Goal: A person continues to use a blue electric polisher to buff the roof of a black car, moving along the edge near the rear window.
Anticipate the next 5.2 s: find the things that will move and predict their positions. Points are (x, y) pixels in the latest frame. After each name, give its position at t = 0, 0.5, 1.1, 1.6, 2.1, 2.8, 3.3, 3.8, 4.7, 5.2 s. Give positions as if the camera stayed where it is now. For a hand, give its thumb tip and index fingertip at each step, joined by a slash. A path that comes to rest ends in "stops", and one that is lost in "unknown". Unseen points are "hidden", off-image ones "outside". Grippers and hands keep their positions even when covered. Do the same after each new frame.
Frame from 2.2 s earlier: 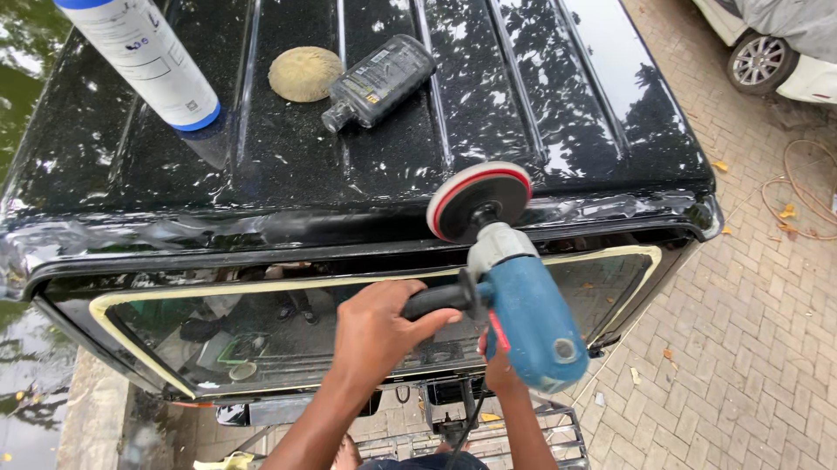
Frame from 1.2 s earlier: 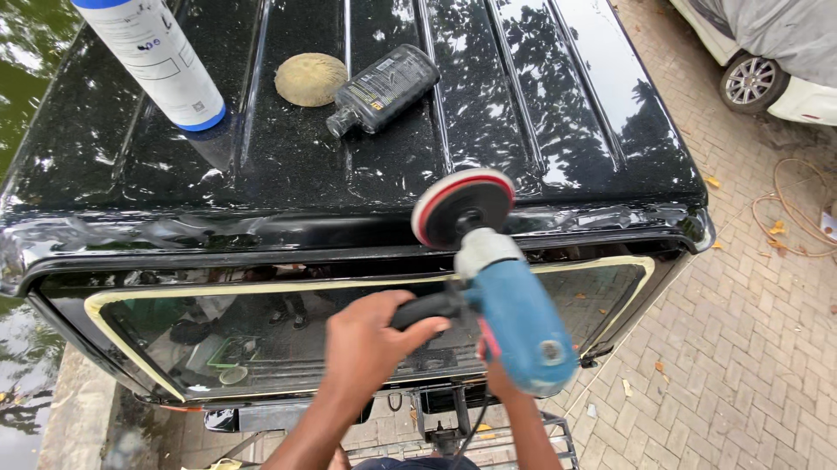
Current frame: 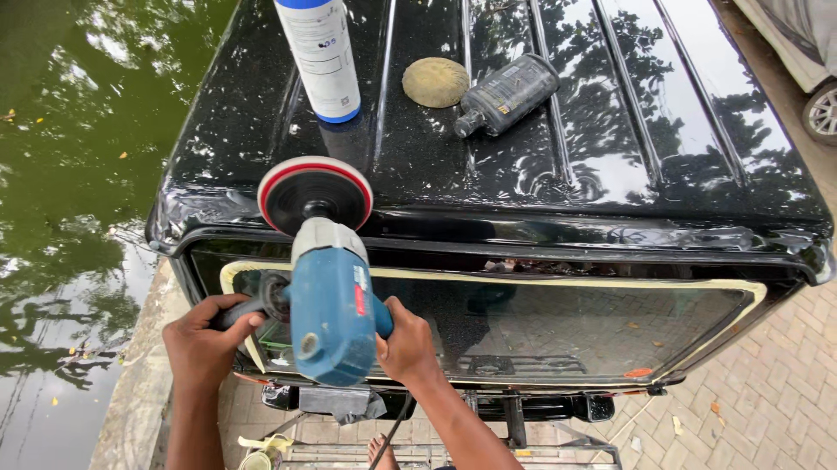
blue electric polisher: (327, 272) (581, 288) (438, 278) (299, 265) (288, 260) (369, 255) (184, 235) (461, 244) (183, 219) (440, 253)
left hand: (264, 318)/(249, 307) (522, 323)/(496, 304) (357, 314)/(341, 302) (218, 309)/(209, 298) (210, 309)/(202, 298) (276, 294)/(271, 285) (114, 283)/(122, 289) (375, 265)/(361, 272) (113, 271)/(126, 290) (368, 287)/(355, 294)
right hand: (372, 344)/(383, 333) (549, 336)/(544, 333) (482, 327)/(464, 316) (328, 336)/(341, 330) (319, 332)/(351, 314) (407, 322)/(408, 300) (234, 308)/(262, 281) (489, 339)/(478, 371) (230, 298)/(269, 278) (473, 339)/(468, 322)

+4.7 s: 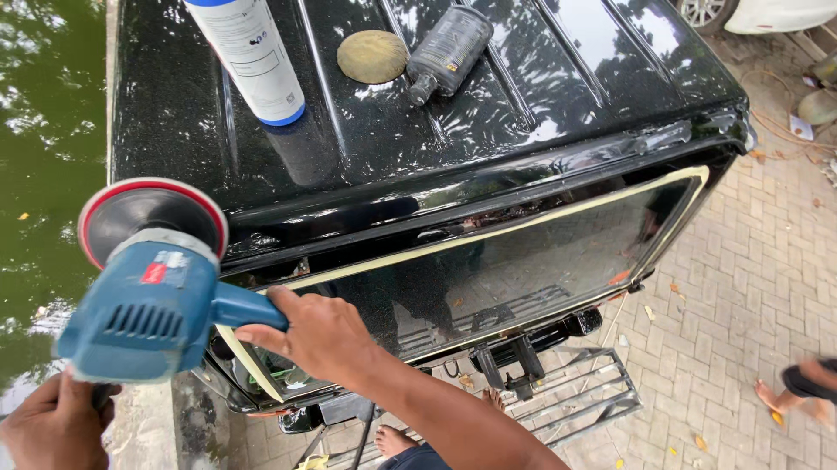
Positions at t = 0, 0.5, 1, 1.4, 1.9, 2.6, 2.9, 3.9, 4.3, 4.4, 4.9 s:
blue electric polisher: (153, 277) (434, 227) (607, 186) (515, 209) (471, 227) (683, 193) (583, 218) (685, 187) (509, 236) (495, 238) (631, 200)
left hand: (86, 359)/(109, 374) (380, 281)/(367, 292) (586, 216)/(542, 221) (483, 252)/(460, 257) (422, 287)/(409, 293) (694, 210)/(652, 210) (560, 261)/(539, 254) (691, 214)/(656, 202) (462, 299)/(445, 296) (450, 302)/(434, 302) (615, 245)/(587, 241)
right hand: (250, 339)/(272, 307) (490, 297)/(475, 284) (606, 268)/(596, 267) (542, 302)/(546, 284) (552, 291)/(513, 276) (646, 259)/(633, 263) (619, 255)/(599, 247) (663, 249)/(647, 244) (600, 276)/(573, 277) (588, 280)/(560, 274) (663, 247)/(647, 239)

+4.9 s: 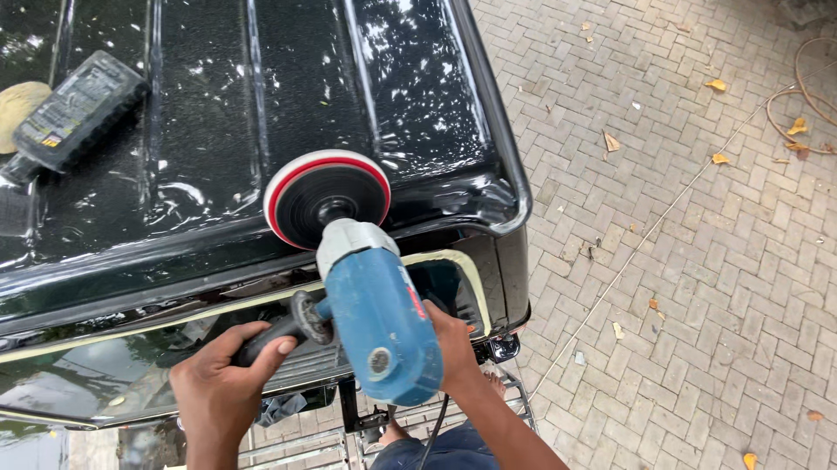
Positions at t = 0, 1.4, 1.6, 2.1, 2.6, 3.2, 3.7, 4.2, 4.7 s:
blue electric polisher: (365, 277) (524, 256) (479, 257) (364, 284) (418, 273) (434, 246) (484, 230) (212, 299) (412, 224)
left hand: (285, 347)/(266, 337) (479, 297)/(450, 288) (422, 308)/(404, 297) (293, 351)/(281, 344) (352, 328)/(336, 319) (371, 314)/(358, 310) (421, 297)/(403, 294) (143, 392)/(159, 391) (337, 287)/(334, 295)
right hand: (401, 336)/(399, 319) (536, 324)/(491, 345) (475, 354)/(497, 353) (429, 349)/(428, 339) (446, 342)/(461, 304) (483, 324)/(475, 305) (527, 325)/(532, 339) (304, 355)/(322, 329) (486, 302)/(475, 277)

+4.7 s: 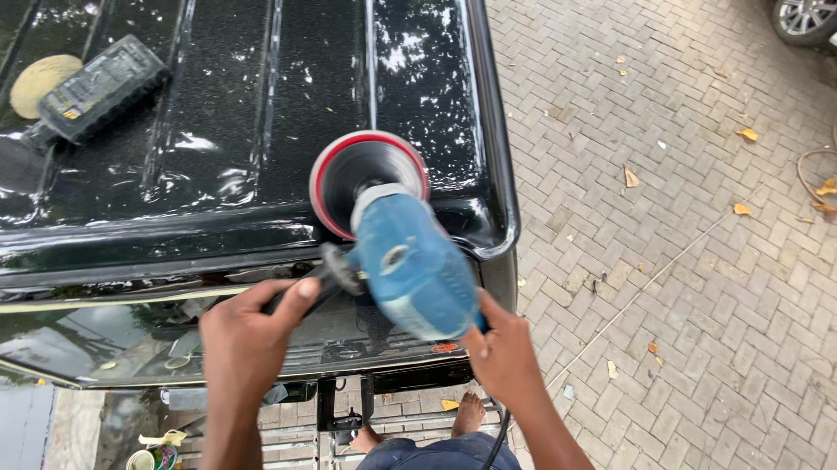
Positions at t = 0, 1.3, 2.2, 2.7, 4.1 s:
blue electric polisher: (395, 238) (477, 280) (514, 280) (401, 272) (427, 275)
left hand: (309, 289)/(308, 296) (419, 324)/(390, 309) (466, 331)/(436, 314) (319, 326)/(301, 319) (350, 332)/(336, 322)
right hand: (457, 325)/(454, 298) (500, 335)/(476, 326) (531, 323)/(509, 303) (422, 312)/(417, 307) (475, 309)/(467, 324)

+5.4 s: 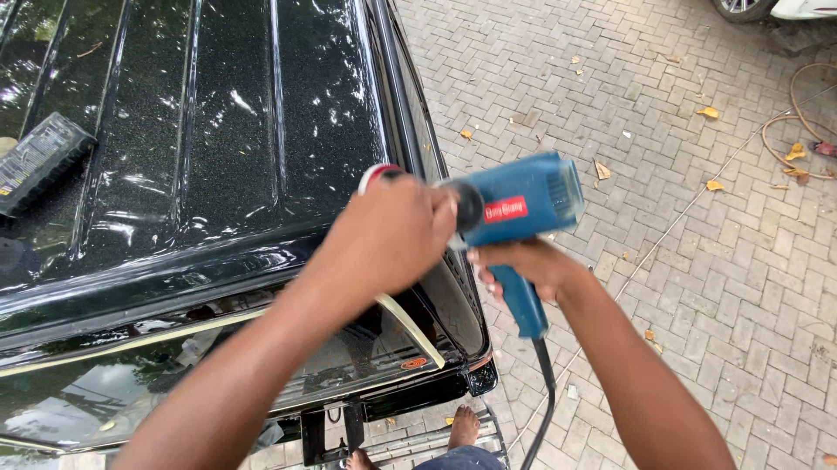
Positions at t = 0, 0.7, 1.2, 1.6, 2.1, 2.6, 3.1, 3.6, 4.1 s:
blue electric polisher: (490, 209) (504, 219) (403, 252) (440, 282) (311, 303) (426, 278) (289, 305) (204, 328) (408, 272)
left hand: (447, 213)/(441, 246) (465, 212)/(460, 231) (300, 304)/(326, 273) (353, 323)/(376, 302) (200, 385)/(216, 357) (317, 340)/(340, 313) (177, 392)/(195, 365) (123, 423)/(141, 387) (321, 345)/(287, 334)
right hand: (468, 265)/(479, 268) (466, 269)/(475, 282) (382, 311)/(422, 253) (407, 326)/(416, 357) (345, 332)/(332, 326) (473, 322)/(448, 297) (316, 357)/(315, 330) (211, 382)/(224, 339) (468, 305)/(459, 290)

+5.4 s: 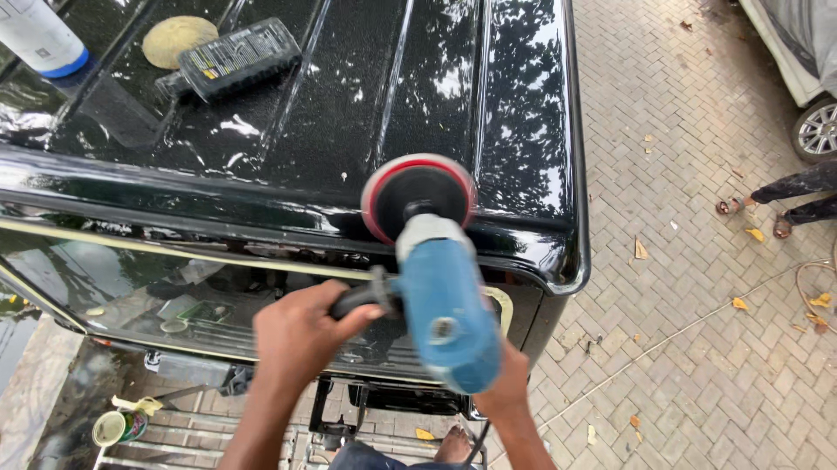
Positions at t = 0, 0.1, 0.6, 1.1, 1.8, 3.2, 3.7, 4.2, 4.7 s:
blue electric polisher: (438, 269) (485, 274) (380, 265) (109, 235) (370, 251) (222, 233) (107, 205) outside outside
left hand: (377, 319)/(339, 319) (424, 319)/(374, 318) (301, 312)/(273, 310) (39, 288)/(37, 313) (261, 289)/(208, 296) (83, 273)/(57, 280) outside outside outside
right hand: (450, 361)/(460, 342) (507, 366)/(512, 353) (419, 354)/(424, 335) (163, 311)/(207, 291) (401, 345)/(400, 335) (273, 340)/(275, 344) (185, 300)/(192, 294) outside outside

